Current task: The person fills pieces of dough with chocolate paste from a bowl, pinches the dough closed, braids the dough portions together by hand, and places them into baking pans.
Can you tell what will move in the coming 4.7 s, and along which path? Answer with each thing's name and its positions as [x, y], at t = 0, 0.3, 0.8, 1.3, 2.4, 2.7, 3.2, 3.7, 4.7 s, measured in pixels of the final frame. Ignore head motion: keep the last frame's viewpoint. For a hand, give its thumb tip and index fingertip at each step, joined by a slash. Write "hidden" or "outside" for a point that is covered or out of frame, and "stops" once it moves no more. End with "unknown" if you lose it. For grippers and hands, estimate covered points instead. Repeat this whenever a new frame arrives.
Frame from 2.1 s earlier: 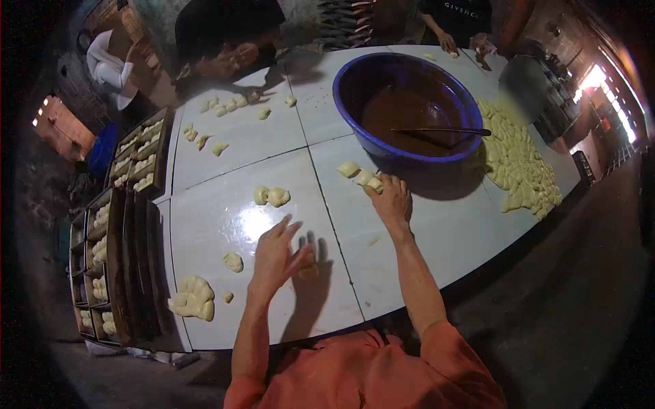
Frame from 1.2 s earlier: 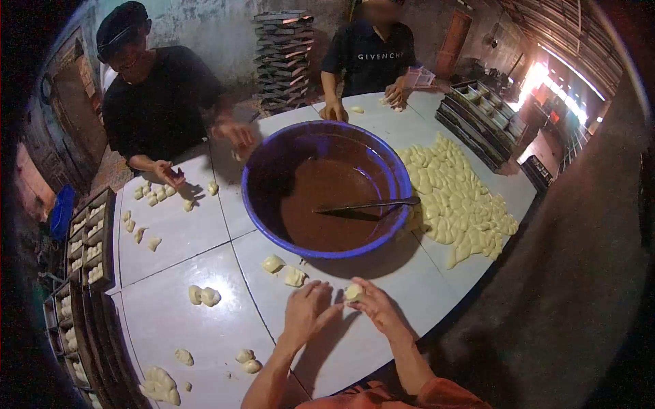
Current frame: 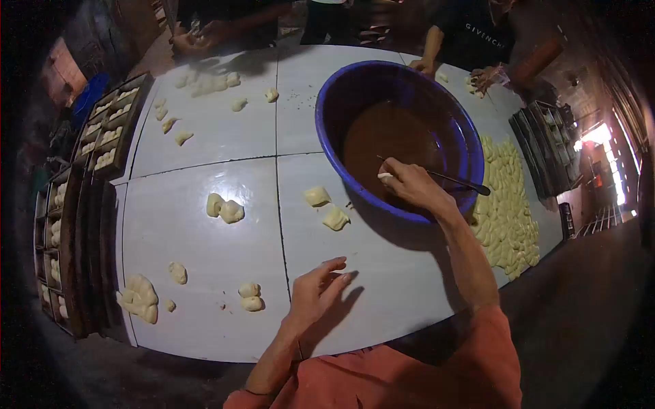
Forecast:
pale dough piece: [386, 177] [380, 190] [389, 193] [273, 263] [243, 286] [246, 293] [258, 299] [258, 302] hidden
pale dough piece: [336, 218] [336, 218] [336, 218] [336, 218] [336, 218] [336, 218] [336, 218] [336, 218] [334, 290]
left hand: [347, 275]/[342, 257] [335, 281]/[330, 267] [358, 255]/[358, 241] [252, 262]/[262, 256] [230, 283]/[240, 274] [235, 285]/[242, 281] [252, 307]/[245, 279] [246, 307]/[243, 290] [284, 310]/[277, 284]
right hand: [386, 172]/[385, 167] [376, 192]/[379, 190] [389, 166]/[383, 168] [269, 279]/[272, 247] [233, 277]/[239, 272] [233, 294]/[237, 279] [261, 305]/[258, 288] [260, 308]/[256, 296] [330, 287]/[334, 274]

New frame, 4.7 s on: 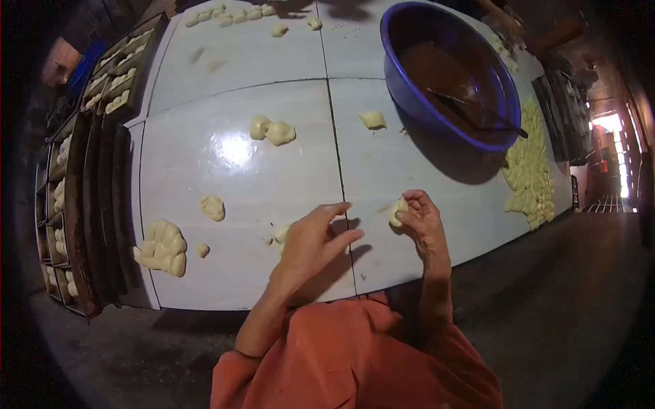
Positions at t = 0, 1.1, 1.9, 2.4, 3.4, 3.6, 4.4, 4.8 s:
pale dough piece: [398, 213] [462, 112] [451, 106] [344, 176] [307, 212] [303, 213] [289, 243] [295, 236]
pale dough piece: [372, 120] [372, 120] [372, 120] [372, 120] [372, 120] [372, 120] [372, 120] [362, 144]
left hand: [359, 232]/[346, 205] [401, 213]/[396, 190] [404, 197]/[400, 182] [317, 177]/[324, 172] [296, 210]/[303, 197] [292, 212]/[298, 204] [285, 259]/[275, 236] [272, 255]/[246, 221]
right hand: [398, 208]/[399, 195] [477, 93]/[470, 94] [456, 78]/[450, 80] [343, 195]/[347, 157] [305, 195]/[308, 195] [297, 209]/[299, 198] [292, 259]/[283, 233] [360, 125]/[363, 99]

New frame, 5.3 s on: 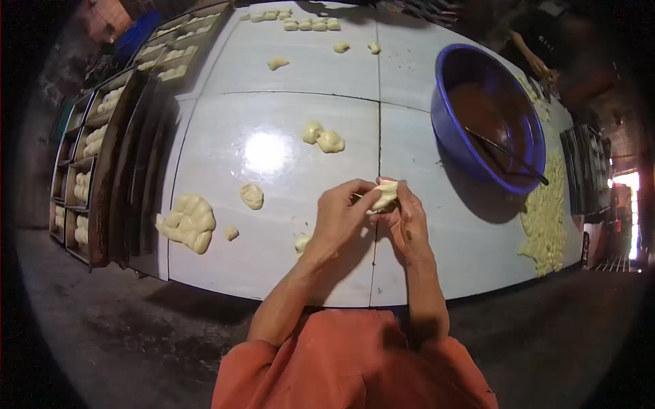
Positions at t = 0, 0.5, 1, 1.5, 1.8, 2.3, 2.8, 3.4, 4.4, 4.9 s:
pale dough piece: [385, 195] [414, 203] [481, 148] [461, 153] [478, 151] [388, 186] [356, 201] [353, 221] [347, 243] [348, 245]
pale dough piece: [331, 141] [331, 141] [331, 141] [331, 141] [331, 141] [331, 141] [331, 141] [331, 141] [331, 141] [358, 144]
left hand: [378, 191]/[373, 186] [426, 200]/[418, 167] [426, 209]/[420, 188] [422, 209]/[419, 198] [443, 190]/[442, 182] [376, 184]/[377, 176] [351, 184]/[353, 180] [355, 223]/[362, 212] [341, 242]/[332, 211] [324, 144]/[326, 126]
right hand: [392, 183]/[381, 177] [419, 200]/[418, 190] [492, 134]/[489, 136] [466, 150]/[466, 149] [487, 127]/[482, 126] [385, 203]/[392, 173] [361, 207]/[356, 193] [353, 212]/[360, 208] [337, 158]/[345, 143] [354, 132]/[353, 126]

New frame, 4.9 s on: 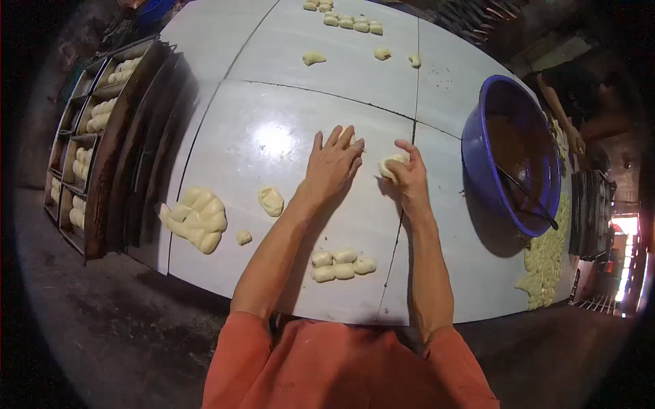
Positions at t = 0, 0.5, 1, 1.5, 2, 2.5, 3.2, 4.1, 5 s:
pale dough piece: [393, 166] [386, 199] [339, 231] [353, 224] [383, 229] [494, 210] [495, 177] [362, 204] [371, 223]
left hand: [357, 159]/[361, 140] [383, 205]/[380, 188] [327, 233]/[326, 222] [250, 235]/[241, 218] [355, 247]/[310, 197] [454, 253]/[443, 199] [423, 239]/[419, 222] [342, 201]/[348, 192] [363, 219]/[369, 208]
right hand: [394, 154]/[391, 146] [386, 193]/[386, 188] [328, 233]/[330, 228] [354, 232]/[351, 213] [373, 237]/[384, 222] [518, 204]/[513, 198] [498, 175]/[495, 179] [357, 222]/[369, 188] [372, 221]/[377, 212]

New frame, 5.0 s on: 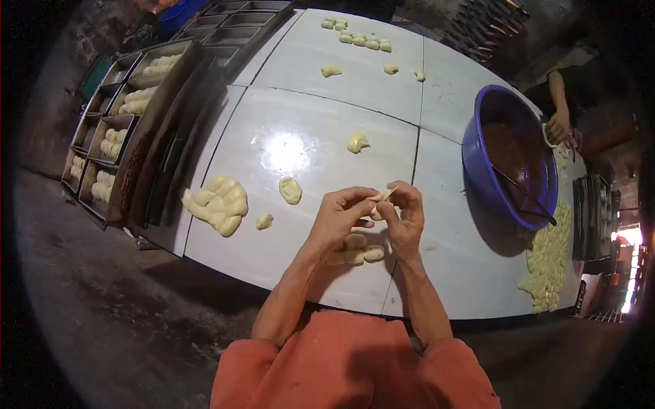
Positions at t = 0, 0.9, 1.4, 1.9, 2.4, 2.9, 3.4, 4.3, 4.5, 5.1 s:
pale dough piece: [380, 207] [372, 241] stops
pale dough piece: [357, 142] [357, 142] [357, 142] [358, 140] [371, 187] [420, 199] [514, 182] [453, 201] [426, 207] [416, 213]
left hand: [373, 198]/[378, 191] [362, 267]/[364, 228] [374, 258]/[375, 226] [360, 210]/[343, 178] [360, 183]/[364, 178] [426, 191]/[405, 153] [457, 225]/[449, 188] [437, 192]/[440, 192] [420, 196]/[421, 193] [420, 214]/[420, 206]
right hand: [381, 200]/[385, 192] [374, 249]/[375, 232] [385, 217]/[386, 206] [352, 139]/[354, 129] [371, 185]/[369, 175] [414, 200]/[423, 188] [520, 175]/[517, 171] [472, 200]/[467, 188] [420, 214]/[429, 198] [412, 227]/[420, 207]

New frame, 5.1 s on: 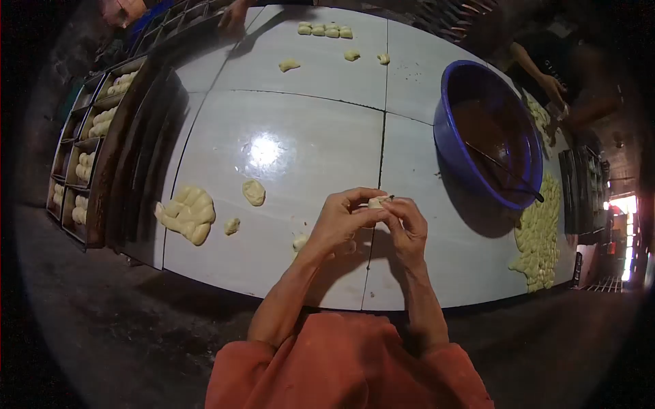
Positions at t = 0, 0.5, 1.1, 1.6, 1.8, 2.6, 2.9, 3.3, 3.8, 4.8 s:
pale dough piece: [379, 203] [374, 221] [366, 243] stops
pale dough piece: hidden hidden hidden hidden hidden [497, 267] [431, 248] [375, 233] [339, 240] [394, 215]
left hand: [382, 205]/[384, 196] [378, 219]/[380, 211] [351, 250]/[355, 222] [351, 250]/[348, 227] [346, 266]/[350, 219] [424, 262]/[433, 231] [435, 257]/[432, 229] [366, 232]/[364, 226] [321, 236]/[321, 234] [277, 219]/[246, 188]
right hand: [378, 218]/[384, 197] [383, 210]/[388, 209] [371, 245]/[370, 231] [362, 254]/[363, 231] [401, 241]/[406, 228] [504, 263]/[502, 257] [447, 241]/[433, 232] [381, 228]/[374, 224] [328, 236]/[328, 227] [394, 211]/[394, 207]

